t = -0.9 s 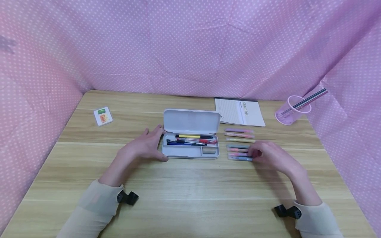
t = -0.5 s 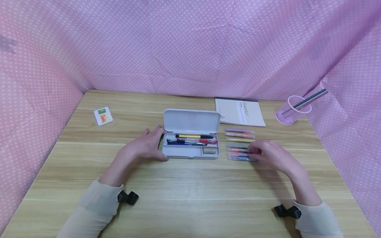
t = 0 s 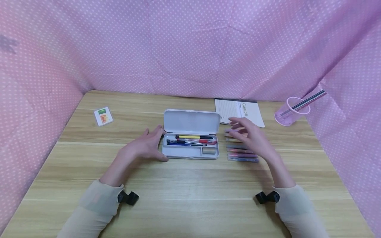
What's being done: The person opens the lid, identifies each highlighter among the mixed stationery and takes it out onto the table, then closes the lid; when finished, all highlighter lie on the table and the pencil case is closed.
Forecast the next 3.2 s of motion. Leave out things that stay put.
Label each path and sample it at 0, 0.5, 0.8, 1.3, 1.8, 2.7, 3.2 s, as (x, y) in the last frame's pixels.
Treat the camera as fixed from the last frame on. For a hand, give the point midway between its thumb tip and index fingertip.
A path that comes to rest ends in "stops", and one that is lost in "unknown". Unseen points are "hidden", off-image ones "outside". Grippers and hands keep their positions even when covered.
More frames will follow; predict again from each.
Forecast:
light gray hinged pencil case: (191, 137) (191, 137) (191, 137) (191, 140) (190, 141) (191, 145) (190, 145)
left hand: (165, 147) (165, 146) (165, 146) (165, 144) (169, 121) (187, 146) (185, 150)
right hand: (229, 127) (215, 115) (213, 117) (212, 123) (209, 129) (193, 149) (193, 151)

